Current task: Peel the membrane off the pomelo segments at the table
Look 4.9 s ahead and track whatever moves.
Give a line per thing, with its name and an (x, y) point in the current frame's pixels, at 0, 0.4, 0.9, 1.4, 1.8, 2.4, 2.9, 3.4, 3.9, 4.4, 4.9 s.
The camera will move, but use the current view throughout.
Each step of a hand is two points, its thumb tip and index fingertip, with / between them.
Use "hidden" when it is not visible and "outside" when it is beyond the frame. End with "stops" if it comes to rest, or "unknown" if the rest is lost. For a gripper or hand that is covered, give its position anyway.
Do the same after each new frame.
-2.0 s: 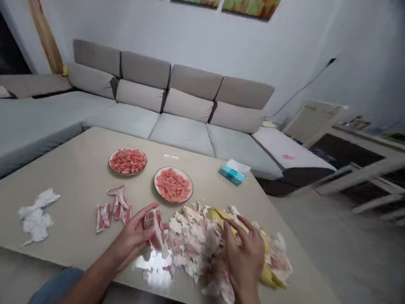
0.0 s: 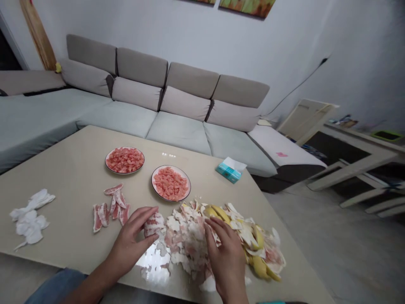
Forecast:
pink pomelo segment with white membrane: (154, 225) (159, 232) (162, 236) (159, 236) (157, 240) (153, 240) (151, 226) (162, 235) (164, 233) (166, 241) (166, 237)
left hand: (154, 232)/(158, 210) (147, 236)/(163, 218) (149, 238)/(166, 222) (159, 240)/(166, 220) (161, 246)/(170, 227) (156, 226)/(164, 225) (149, 219)/(154, 208) (150, 220)/(163, 223) (162, 247)/(164, 232) (161, 255)/(166, 241) (166, 246)/(166, 234)
right hand: (207, 227)/(203, 223) (168, 239)/(167, 238) (173, 235)/(172, 243) (177, 244)/(169, 234) (175, 244)/(170, 245) (235, 228)/(233, 231) (208, 226)/(207, 227) (160, 239)/(161, 224) (164, 237)/(163, 226) (172, 237)/(166, 234) (168, 234)/(161, 231)

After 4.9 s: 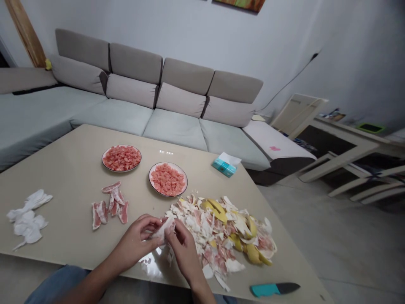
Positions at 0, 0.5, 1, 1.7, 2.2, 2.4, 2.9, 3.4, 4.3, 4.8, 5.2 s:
pink pomelo segment with white membrane: (164, 230) (164, 232) (165, 234) (163, 234) (164, 232) (164, 237) (161, 233) (159, 223) (160, 223) (166, 232) (194, 218)
pink pomelo segment: hidden hidden hidden hidden hidden hidden hidden hidden hidden (156, 235) (145, 236)
left hand: (165, 238)/(164, 227) (162, 237)/(167, 230) (161, 240)/(169, 231) (163, 239)/(169, 233) (162, 233)/(170, 232) (162, 230)/(167, 235) (161, 221)/(164, 227) (160, 227)/(161, 213) (158, 227)/(158, 212) (158, 232)/(160, 215) (148, 234)/(150, 218)
right hand: (166, 227)/(160, 224) (165, 234)/(161, 231) (167, 242)/(164, 237) (169, 230)/(166, 241) (170, 229)/(168, 240) (170, 227)/(167, 239) (164, 226)/(162, 220) (159, 232)/(159, 220) (160, 232)/(160, 217) (168, 229)/(162, 231) (195, 213)/(194, 220)

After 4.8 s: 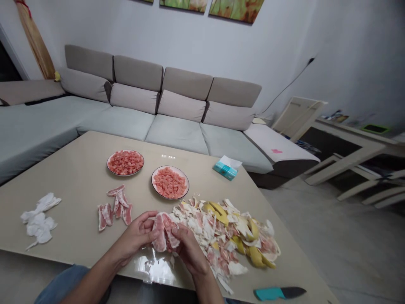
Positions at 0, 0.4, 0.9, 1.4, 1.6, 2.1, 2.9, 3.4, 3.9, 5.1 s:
pink pomelo segment with white membrane: (168, 231) (195, 219) (169, 225) (165, 221) (159, 222) (158, 230) (160, 237) (159, 233) (158, 230) (161, 235)
pink pomelo segment: (159, 233) (149, 234) (107, 202) (111, 207) stops
left hand: (161, 230)/(162, 215) (151, 233)/(154, 219) (110, 198)/(108, 192) (159, 227)/(158, 210) (164, 232)/(162, 213) (158, 243)/(161, 216) (154, 252)/(169, 230) (158, 245)/(166, 227) (160, 240)/(164, 226) (160, 233)/(166, 231)
right hand: (171, 228)/(164, 230) (196, 214)/(196, 221) (172, 220)/(169, 231) (162, 231)/(167, 213) (158, 240)/(162, 215) (159, 246)/(158, 223) (167, 233)/(165, 244) (161, 240)/(159, 231) (161, 241)/(160, 231) (164, 233)/(165, 241)

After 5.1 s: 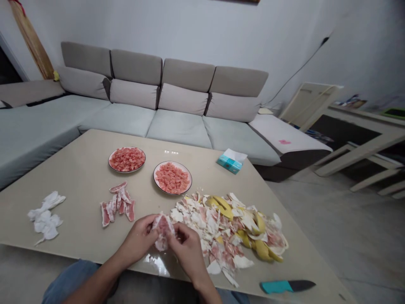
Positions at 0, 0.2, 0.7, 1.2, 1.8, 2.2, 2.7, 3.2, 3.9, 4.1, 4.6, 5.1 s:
pink pomelo segment with white membrane: (163, 231) (167, 229) (166, 229) (176, 234) (189, 225) (182, 223) (174, 228) (170, 223) (161, 226) (164, 228) (167, 237) (166, 235)
pink pomelo segment: hidden hidden (159, 230) (156, 232) (146, 222) (141, 215) (111, 201) stops
left hand: (161, 229)/(168, 227) (164, 226)/(169, 216) (164, 227)/(167, 218) (159, 226)/(165, 218) (149, 206)/(163, 216) (148, 218)/(150, 210) (111, 199)/(111, 187) (140, 203)/(143, 197) (161, 220)/(164, 208) (164, 223)/(167, 211) (170, 230)/(174, 215) (169, 228)/(178, 229)
right hand: (166, 229)/(167, 237) (173, 224)/(169, 230) (170, 225)/(165, 222) (177, 224)/(171, 227) (188, 214)/(187, 218) (183, 213)/(181, 213) (175, 217)/(171, 219) (169, 222)/(167, 217) (174, 227)/(169, 224) (171, 228)/(167, 224) (174, 231)/(169, 229) (181, 222)/(180, 230)

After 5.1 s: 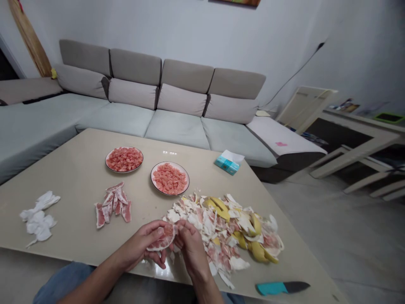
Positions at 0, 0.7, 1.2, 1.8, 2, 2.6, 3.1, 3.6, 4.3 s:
pink pomelo segment with white membrane: (161, 236) (161, 232) (160, 230) (149, 218) (151, 219) (156, 228) (157, 231) (157, 233) (156, 238)
left hand: (165, 229)/(174, 230) (169, 237)/(170, 227) (166, 229)/(167, 225) (153, 219)/(156, 209) (158, 222)/(158, 210) (160, 233)/(161, 224) (155, 232)/(161, 223) (154, 234)/(160, 231) (159, 239)/(160, 244)
right hand: (177, 223)/(176, 231) (168, 227)/(170, 234) (178, 223)/(178, 233) (180, 219)/(181, 219) (180, 219)/(176, 225) (173, 230)/(166, 230) (167, 237)/(161, 236) (167, 240)/(162, 239) (171, 239)/(167, 241)

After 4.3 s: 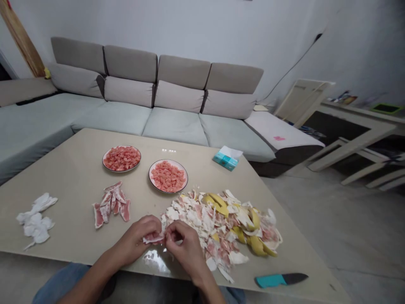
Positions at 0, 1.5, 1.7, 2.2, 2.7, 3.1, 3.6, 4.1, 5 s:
pink pomelo segment with white membrane: (154, 236) (149, 220) (148, 223) (150, 225) (154, 228) (155, 227) (152, 224) stops
left hand: (157, 238)/(158, 242) (155, 222)/(155, 214) (159, 226)/(158, 219) (160, 228)/(161, 225) (161, 230)/(163, 228) (154, 230)/(163, 225) (153, 226)/(161, 222) (160, 227)/(160, 222) (161, 229)/(161, 227)
right hand: (170, 237)/(166, 239) (175, 221)/(175, 222) (173, 224)/(170, 214) (173, 224)/(170, 210) (166, 230)/(162, 228) (166, 233)/(160, 226) (170, 231)/(167, 232) (166, 229)/(165, 217) (164, 229)/(164, 221)

